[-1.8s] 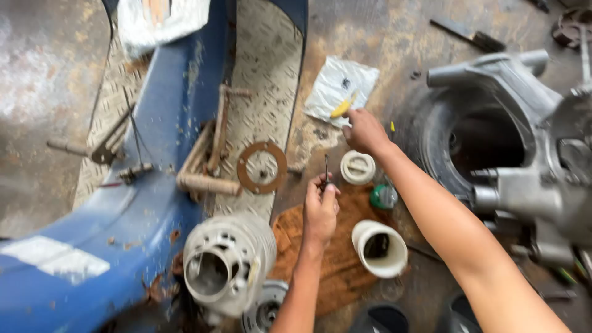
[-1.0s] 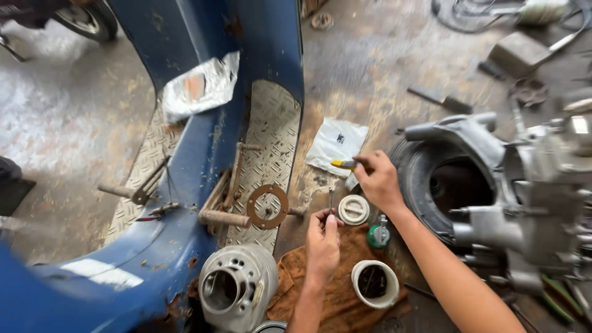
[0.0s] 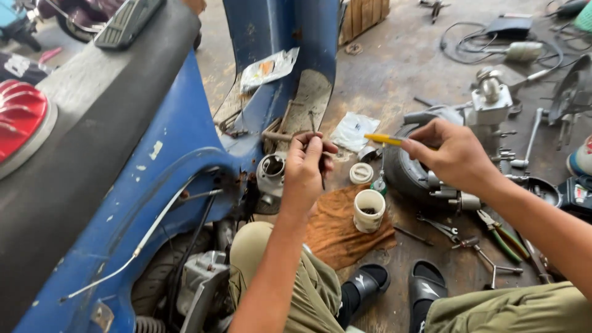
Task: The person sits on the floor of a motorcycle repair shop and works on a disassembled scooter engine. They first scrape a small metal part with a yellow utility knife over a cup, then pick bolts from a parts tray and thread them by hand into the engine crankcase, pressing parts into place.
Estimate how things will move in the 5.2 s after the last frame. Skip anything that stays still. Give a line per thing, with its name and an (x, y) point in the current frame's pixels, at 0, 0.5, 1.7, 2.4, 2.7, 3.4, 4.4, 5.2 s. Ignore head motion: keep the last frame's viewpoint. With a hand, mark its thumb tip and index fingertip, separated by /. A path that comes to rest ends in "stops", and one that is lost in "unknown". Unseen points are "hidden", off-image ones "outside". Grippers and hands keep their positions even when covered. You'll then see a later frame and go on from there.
yellow utility knife: (400, 142) (390, 164) (346, 185) (345, 186) stops
short black cable with metal tip: (317, 143) (335, 190) (333, 192) (332, 192) stops
left hand: (318, 141)/(320, 138) (336, 195)/(343, 190) (336, 194)/(341, 189) (336, 193)/(340, 187) (336, 192)/(340, 188) (333, 192)/(336, 193) (331, 189)/(337, 192) (328, 190)/(336, 192)
right hand: (405, 147)/(412, 146) (394, 158)/(381, 171) (350, 192)/(348, 180) (349, 193)/(346, 182) stops

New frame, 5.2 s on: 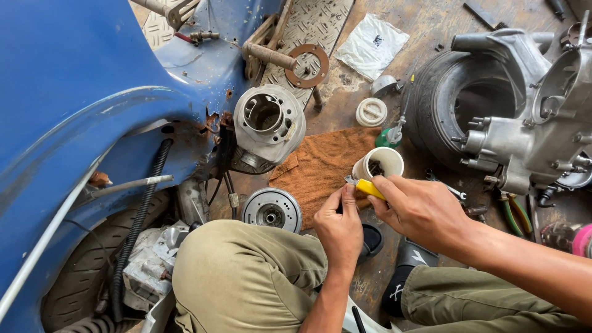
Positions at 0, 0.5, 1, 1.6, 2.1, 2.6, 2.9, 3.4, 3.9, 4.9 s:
yellow utility knife: (373, 189) (373, 189) (392, 170) (391, 169) (393, 164) (397, 164) (409, 152) (389, 156) (386, 146) (371, 179)
short black cable with metal tip: (347, 186) (346, 187) (349, 187) (362, 196) (362, 198) (365, 196) (359, 203) (312, 185) (312, 187) (337, 185)
left hand: (349, 186)/(358, 187) (349, 184)/(358, 186) (357, 187)/(365, 184) (370, 197)/(378, 197) (373, 194)/(363, 197) (372, 198)/(362, 198) (370, 200)/(368, 199) (306, 186)/(316, 188) (309, 187)/(318, 188) (338, 185)/(342, 182)
right hand: (379, 197)/(375, 184) (378, 197)/(376, 184) (377, 184)/(376, 174) (363, 183)/(365, 188) (369, 185)/(369, 182) (381, 188)/(384, 189) (388, 173)/(392, 176) (375, 174)/(377, 172) (372, 160)/(365, 155) (369, 187)/(368, 166)

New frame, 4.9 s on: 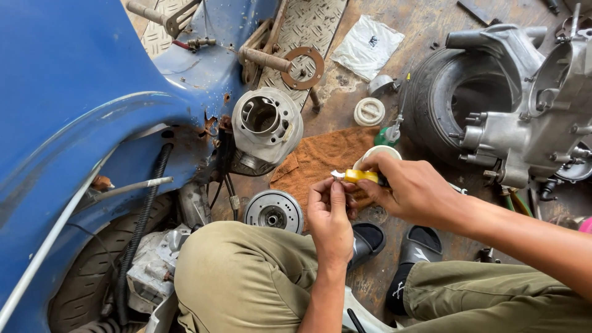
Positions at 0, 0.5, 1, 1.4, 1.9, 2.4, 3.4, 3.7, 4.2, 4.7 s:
left hand: (336, 183)/(339, 181) (337, 184)/(340, 179) (340, 182)/(343, 187) (339, 183)/(342, 187) (339, 183)/(341, 185) (337, 182)/(340, 188) (335, 183)/(342, 190) (337, 183)/(341, 191) stops
right hand: (365, 185)/(364, 164) (368, 188)/(368, 176) (366, 188)/(374, 183) (363, 188)/(374, 188) (364, 186)/(376, 189) (364, 186)/(372, 189) (366, 191)/(370, 180) (365, 191)/(370, 181) (363, 190)/(373, 189) (365, 188)/(378, 193)

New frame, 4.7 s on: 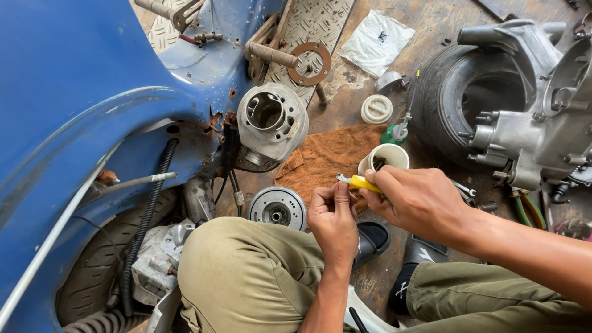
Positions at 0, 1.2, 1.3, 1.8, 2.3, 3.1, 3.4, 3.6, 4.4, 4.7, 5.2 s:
yellow utility knife: (368, 184) (368, 184) (369, 184) (395, 162) (394, 173) (391, 167) (390, 161) (425, 122) (392, 166) (387, 168) (388, 191)
short black cable with metal tip: (339, 183) (340, 180) (341, 181) (355, 184) (371, 193) (370, 188) (368, 188) (365, 189) (355, 187) (349, 188) (357, 200)
left hand: (342, 182)/(348, 194) (341, 180)/(347, 193) (342, 179)/(348, 192) (356, 194)/(359, 193) (373, 202)/(376, 200) (370, 196)/(373, 197) (368, 197)/(371, 197) (366, 198)/(370, 198) (358, 197)/(356, 190) (355, 194)/(358, 182) (373, 201)/(372, 184)
right hand: (371, 187)/(383, 193) (370, 187)/(375, 184) (368, 193)/(376, 182) (377, 183)/(382, 159) (383, 186)/(386, 188) (377, 178)/(377, 179) (379, 167)/(379, 169) (405, 131)/(405, 138) (381, 180)/(374, 180) (379, 177)/(371, 170) (389, 201)/(386, 182)

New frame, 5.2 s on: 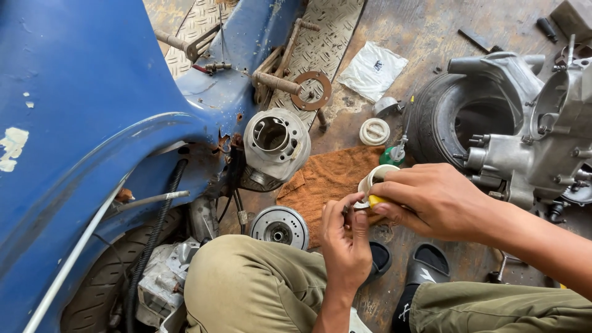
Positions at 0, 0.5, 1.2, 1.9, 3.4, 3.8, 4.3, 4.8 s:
yellow utility knife: (379, 202) (378, 205) (392, 186) (396, 194) (395, 180) (396, 191) (385, 186) (389, 178)
short black cable with metal tip: (350, 211) (352, 214) (356, 212) (365, 210) (358, 202) (350, 204) (353, 203) (353, 197)
left hand: (365, 211)/(364, 196) (368, 214)/(363, 218) (369, 212)/(374, 204) (364, 214)/(364, 210) (361, 208)/(362, 202) (361, 206)/(354, 205) stops
right hand: (380, 211)/(377, 193) (379, 214)/(379, 199) (381, 196)/(373, 175) (382, 212)/(391, 208) (376, 192)/(378, 197) (369, 200)/(361, 196) (362, 198)/(358, 198) (366, 190)/(351, 170)

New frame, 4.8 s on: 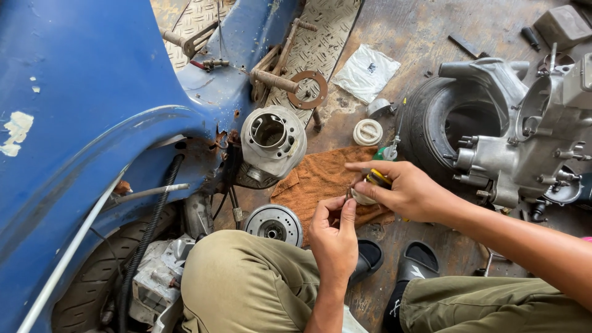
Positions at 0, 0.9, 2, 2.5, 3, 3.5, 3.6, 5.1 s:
yellow utility knife: (383, 179) (371, 177) (382, 177) (380, 185) (384, 178) (380, 183) (380, 181) (387, 172)
left hand: (354, 204)/(349, 203) (350, 205)/(348, 202) (350, 208)/(354, 206) (360, 211)/(357, 206) (355, 210)/(349, 206) (358, 211)/(353, 207) (358, 212)/(353, 208) (359, 212)/(362, 204)
right hand: (361, 190)/(347, 170) (368, 184)/(374, 170) (373, 185)/(380, 169) (362, 199)/(363, 200) (366, 189)/(371, 195) (361, 194)/(365, 200) (361, 192)/(366, 200) (380, 178)/(370, 178)

